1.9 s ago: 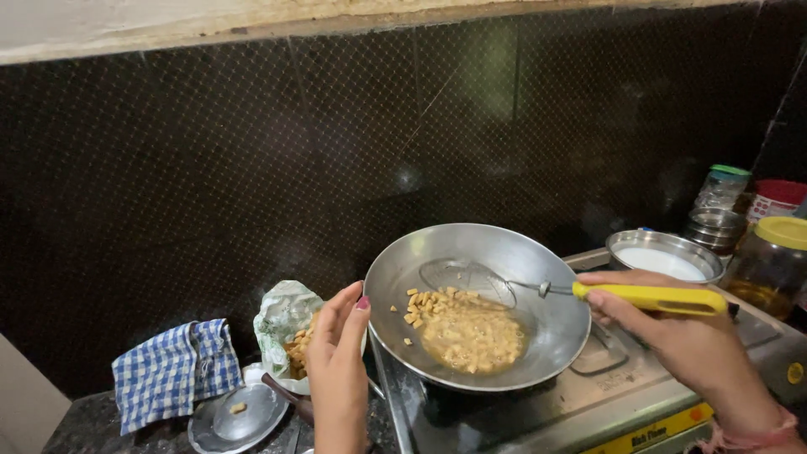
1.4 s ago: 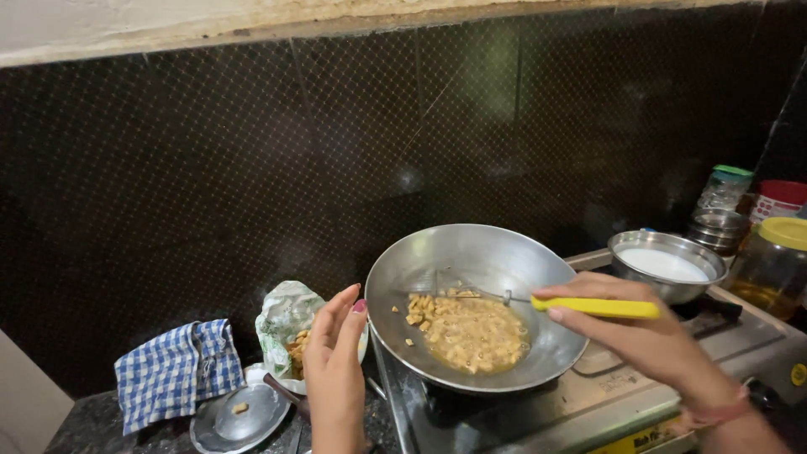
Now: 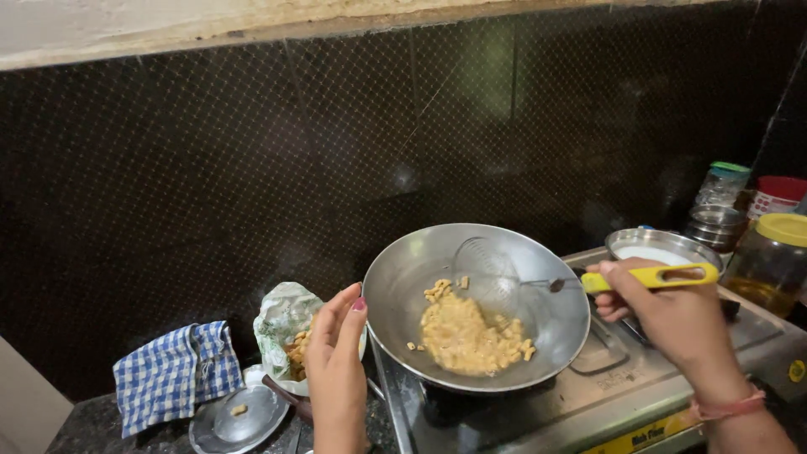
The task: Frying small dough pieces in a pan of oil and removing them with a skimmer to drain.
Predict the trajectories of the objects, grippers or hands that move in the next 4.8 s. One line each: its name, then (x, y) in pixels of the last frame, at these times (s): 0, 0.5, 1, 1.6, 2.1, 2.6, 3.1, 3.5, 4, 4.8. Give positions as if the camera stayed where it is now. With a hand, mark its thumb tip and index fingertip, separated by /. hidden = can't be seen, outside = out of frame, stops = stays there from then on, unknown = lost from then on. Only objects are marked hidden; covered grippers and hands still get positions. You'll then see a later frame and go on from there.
wire skimmer with yellow handle: (565, 285) (563, 298) (557, 275) (540, 321) (546, 340) stops
left hand: (356, 305)/(357, 289) (356, 307)/(359, 291) (355, 306)/(357, 292) (366, 307)/(365, 291) (396, 322)/(395, 299) (434, 352)/(420, 323) (492, 386)/(475, 346) (558, 433)/(540, 386) (558, 453)/(542, 405) (417, 286)/(393, 259)
right hand: (610, 270)/(595, 269) (637, 277)/(616, 280) (598, 305)/(585, 273) (573, 351)/(562, 307) (594, 379)/(625, 401) (552, 450)/outside outside outside outside (555, 291)/(563, 259)

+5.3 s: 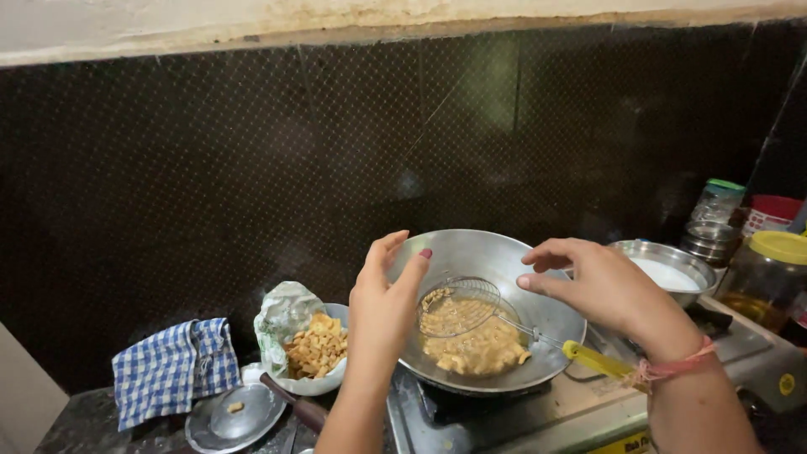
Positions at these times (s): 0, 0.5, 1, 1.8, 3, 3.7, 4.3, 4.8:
wire skimmer with yellow handle: (542, 337) (542, 337) (543, 339) (550, 326) (552, 307) (561, 310) (576, 331) (552, 358)
batch of small fried dough pieces: (472, 337) (472, 337) (472, 337) (472, 337) (472, 337) (472, 337) (472, 337) (440, 343)
left hand: (424, 252)/(401, 233) (422, 276)/(401, 257) (416, 291)/(397, 271) (413, 294)/(393, 274) (402, 293)/(383, 275) (400, 295)/(381, 278) (394, 295)/(378, 279) (382, 290)/(378, 280)
right hand: (517, 281)/(531, 264) (525, 308)/(538, 290) (579, 369)/(578, 329) (589, 348)/(583, 317) (594, 337)/(592, 322) (589, 334)/(602, 333) (609, 352)/(592, 337) (585, 368)/(569, 361)

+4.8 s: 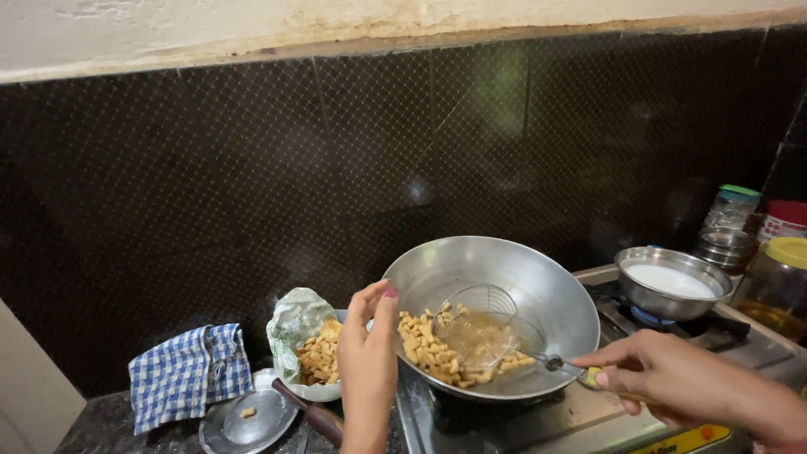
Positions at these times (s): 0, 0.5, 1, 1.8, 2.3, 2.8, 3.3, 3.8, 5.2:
wire skimmer with yellow handle: (560, 366) (567, 377) (552, 360) (602, 325) (570, 355) (552, 345) (591, 312) (598, 313) (591, 339)
batch of small fried dough pieces: (448, 349) (436, 345) (436, 340) (467, 345) (446, 342) (427, 327) (463, 324) (469, 333) (448, 336)
left hand: (390, 296)/(386, 286) (365, 290)/(381, 290) (368, 291)/(381, 290) (359, 297)/(374, 294) (357, 299)/(371, 296) (362, 300)/(375, 298) (358, 302)/(373, 298) (360, 300)/(375, 298) (352, 305)/(366, 299)
right hand: (593, 376)/(577, 369) (604, 381)/(591, 378) (588, 378)/(575, 364) (664, 356)/(628, 330) (616, 372)/(595, 354) (584, 352)/(568, 346) (627, 328)/(612, 314) (640, 340)/(609, 316) (630, 349)/(618, 340)

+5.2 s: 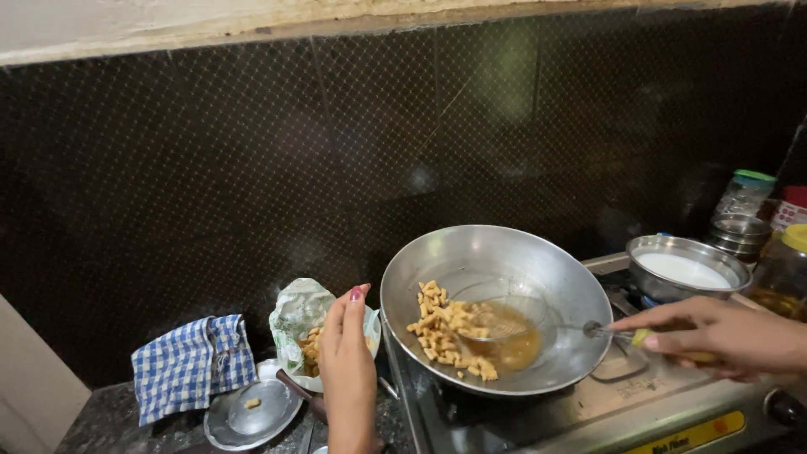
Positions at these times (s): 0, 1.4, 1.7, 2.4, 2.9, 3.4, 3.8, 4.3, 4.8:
wire skimmer with yellow handle: (599, 330) (579, 341) (582, 333) (581, 332) (581, 330) (585, 318) stops
batch of small fried dough pieces: (451, 328) (439, 326) (446, 323) (443, 317) (456, 293) (468, 272) (471, 270) (467, 263) (470, 273)
right hand: (640, 341)/(626, 331) (625, 352)/(605, 340) (621, 350)/(604, 333) (624, 352)/(605, 333) (621, 349)/(603, 330) (625, 343)/(612, 324) (625, 337)/(613, 319) (624, 338)/(612, 318) (634, 345)/(615, 324)

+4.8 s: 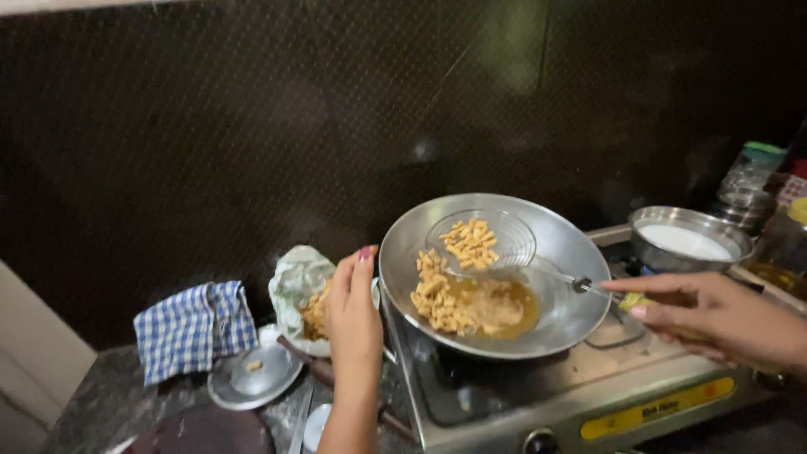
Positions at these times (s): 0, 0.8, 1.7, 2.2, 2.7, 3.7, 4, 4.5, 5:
wire skimmer with yellow handle: (588, 286) (591, 285) (598, 271) (600, 280) (601, 292) (601, 297) (602, 269) (609, 275) (604, 283)
batch of small fried dough pieces: (470, 243) (467, 242) (465, 215) (468, 233) (470, 256) (468, 267) (466, 211) (477, 221) (469, 239)
left hand: (361, 259)/(374, 255) (361, 255)/(371, 255) (368, 257)/(375, 256) (369, 256)/(377, 256) (368, 255)/(376, 256) (371, 261)/(376, 256) (374, 260)/(378, 255) (377, 260)/(380, 254) (382, 261)/(381, 254)
right hand: (632, 314)/(614, 294) (636, 316)/(619, 296) (643, 307)/(625, 286) (647, 316)/(629, 292) (653, 321)/(624, 297) (660, 325)/(636, 306) (651, 303)/(632, 284) (661, 311)/(641, 289) (654, 316)/(633, 294)

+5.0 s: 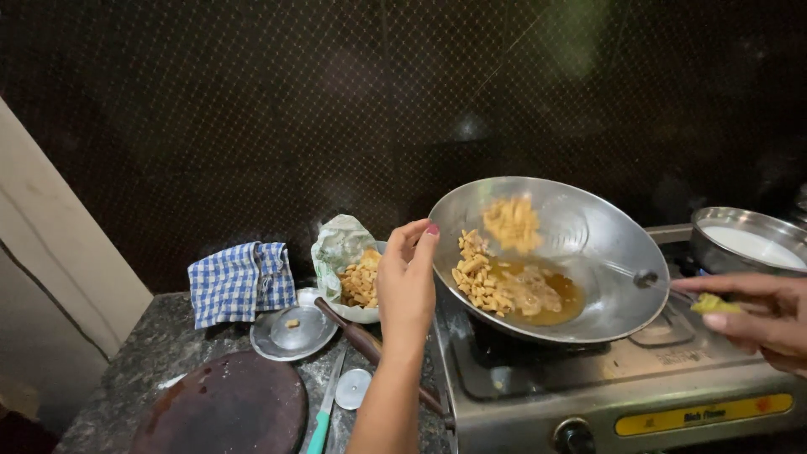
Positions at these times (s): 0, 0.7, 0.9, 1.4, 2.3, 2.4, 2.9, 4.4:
wire skimmer with yellow handle: (653, 281) (665, 261) (663, 282) (661, 270) (691, 277) (694, 279) (696, 286) (660, 257)
black stove knob: (575, 439) (575, 439) (575, 439) (575, 439) (584, 437) (585, 437) (590, 436) outside
batch of small fried dough pieces: (512, 223) (517, 201) (517, 245) (501, 223) (523, 235) (525, 236) (524, 246) (519, 201)
left hand: (431, 231)/(428, 224) (414, 227)/(429, 227) (419, 228)/(430, 229) (431, 229)/(437, 226) (625, 410)/(617, 400) (619, 435)/(620, 425) outside (431, 231)/(419, 203)
right hand: (707, 321)/(685, 296) (714, 304)/(704, 278) (716, 314)/(696, 290) (706, 303)/(690, 284) (741, 313)/(724, 288) (753, 319)/(730, 290) (753, 325)/(730, 296) (716, 298)/(710, 273)

